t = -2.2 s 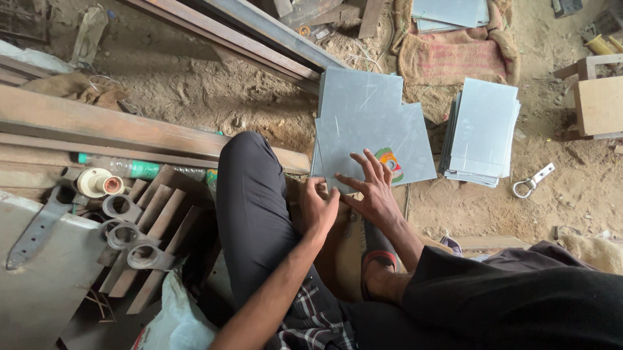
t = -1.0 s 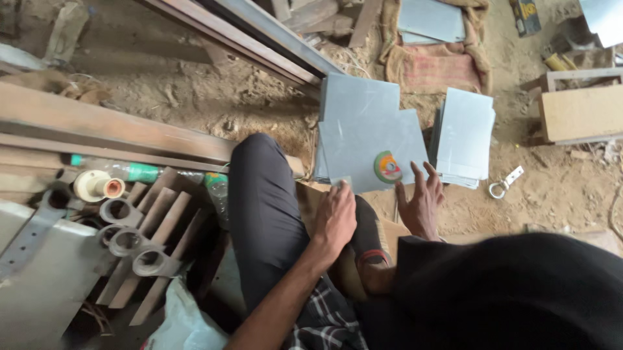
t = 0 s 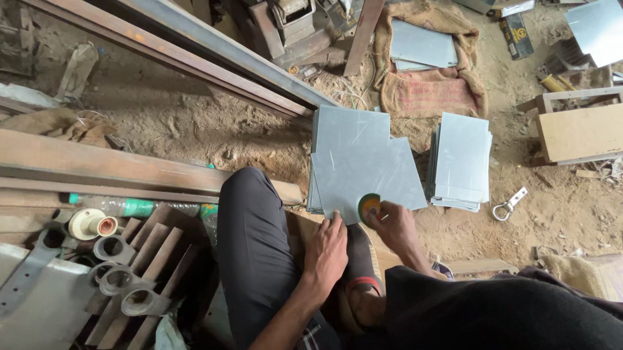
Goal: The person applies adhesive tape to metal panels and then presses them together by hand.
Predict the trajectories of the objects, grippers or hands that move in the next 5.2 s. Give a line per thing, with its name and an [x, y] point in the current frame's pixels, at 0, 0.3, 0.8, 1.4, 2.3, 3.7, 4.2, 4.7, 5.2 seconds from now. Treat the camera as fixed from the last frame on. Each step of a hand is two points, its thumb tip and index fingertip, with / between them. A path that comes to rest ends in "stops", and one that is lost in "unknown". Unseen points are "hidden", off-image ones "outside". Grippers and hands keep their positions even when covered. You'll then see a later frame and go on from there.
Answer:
green and orange cutting disc: [371, 209] [358, 216] [350, 204] [356, 215] [348, 207] [340, 192] [341, 187] [336, 196] [329, 208]
left hand: [339, 236]/[339, 220] [338, 238]/[338, 225] [339, 239]/[338, 229] [340, 242]/[336, 226] [341, 242]/[339, 231] [336, 241]/[332, 226] [330, 239]/[328, 209] [335, 244]/[334, 215] [338, 249]/[337, 215]
right hand: [367, 215]/[375, 217] [353, 220]/[358, 218] [346, 208]/[351, 207] [350, 219]/[363, 224] [347, 213]/[348, 211] [338, 197]/[348, 203] [337, 191]/[342, 191] [346, 196]/[347, 194] [338, 207]/[330, 206]

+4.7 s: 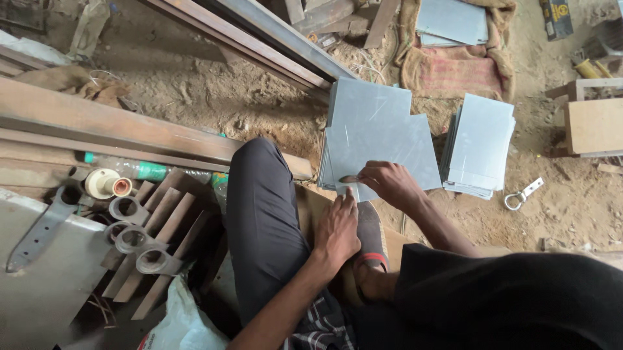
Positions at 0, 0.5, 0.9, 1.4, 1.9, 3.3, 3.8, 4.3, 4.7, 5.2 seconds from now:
green and orange cutting disc: [352, 179] [344, 192] [343, 191] [343, 189] [348, 188] [347, 191] hidden hidden hidden hidden
right hand: [361, 181]/[363, 179] [352, 191]/[344, 189] [351, 194]/[348, 191] [351, 187]/[344, 186] [355, 189]/[352, 187] [353, 190]/[349, 188] [350, 194]/[345, 192] stops

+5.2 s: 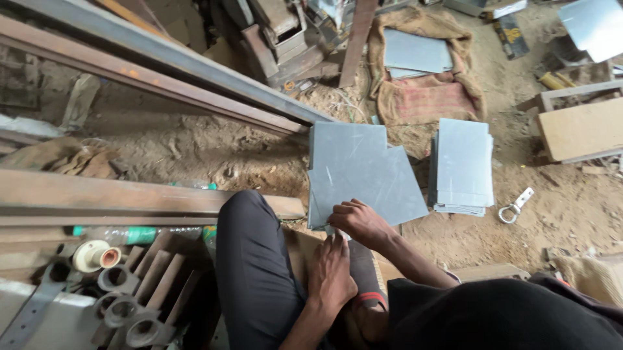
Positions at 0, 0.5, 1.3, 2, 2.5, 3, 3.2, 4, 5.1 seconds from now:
green and orange cutting disc: hidden [330, 223] hidden hidden [339, 216] [335, 216] [350, 212] [405, 195] [408, 192]
small square metal piece: [334, 230] [336, 231] [334, 230] [338, 231] [343, 224] [346, 224] [347, 224] [332, 230] [331, 232]
left hand: [345, 267]/[340, 231] [341, 269]/[337, 232] [343, 268]/[339, 235] [346, 269]/[340, 232] [351, 265]/[352, 225] [349, 263]/[350, 223] [350, 261]/[348, 231] [328, 233]/[321, 229] [327, 236]/[322, 237]
right hand: [338, 228]/[338, 225] [340, 223]/[336, 221] [335, 226]/[335, 224] [345, 223]/[338, 217] [351, 219]/[349, 217] [350, 220]/[347, 215] [363, 218]/[356, 213] [404, 203]/[416, 182] [413, 193]/[416, 187]

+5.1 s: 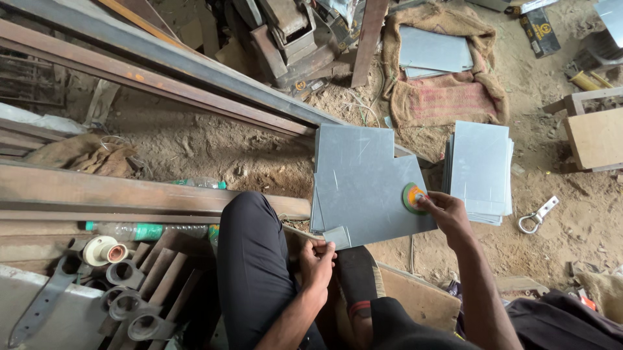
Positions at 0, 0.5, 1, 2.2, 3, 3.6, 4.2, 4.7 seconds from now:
green and orange cutting disc: [416, 198] [426, 208] [388, 224] [365, 217] [364, 211] [366, 205] stops
small square metal piece: [337, 238] [302, 227] [318, 220] [321, 226] [324, 220] [341, 223] [328, 221] [347, 230]
large grey metal sheet: [375, 202] [376, 196] [373, 180] [350, 180] stops
left hand: [332, 243]/[328, 243] [301, 228]/[306, 226] [314, 222]/[316, 224] [314, 230]/[312, 228] [318, 225]/[314, 217] [325, 226]/[323, 218] [309, 223]/[310, 216] [327, 233]/[331, 225]
right hand: [421, 200]/[424, 194] [437, 211]/[434, 206] [397, 225]/[395, 226] [369, 224]/[371, 208] [340, 243]/[346, 208] [347, 238]/[355, 211] [341, 236]/[340, 209] [348, 245]/[350, 215]

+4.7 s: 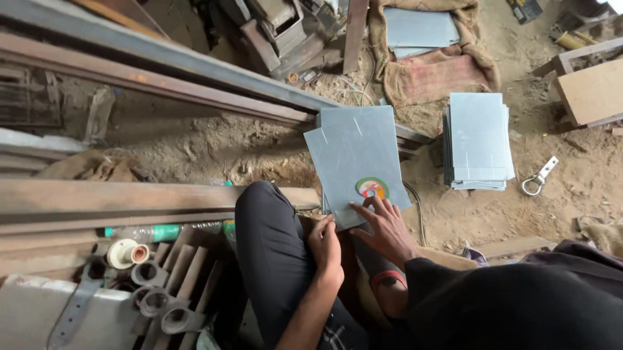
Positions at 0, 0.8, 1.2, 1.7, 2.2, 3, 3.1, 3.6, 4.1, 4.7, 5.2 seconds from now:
small square metal piece: [347, 217] [334, 210] [338, 213] [335, 215] stops
right hand: [349, 231]/[348, 201] [338, 227]/[341, 196] [336, 229]/[346, 206] [341, 232]/[331, 206] [340, 227]/[336, 200] [337, 227]/[334, 202] [337, 227]/[334, 202] [337, 227]/[333, 203] [336, 228]/[333, 200] [334, 231]/[327, 204] [331, 231]/[325, 205]

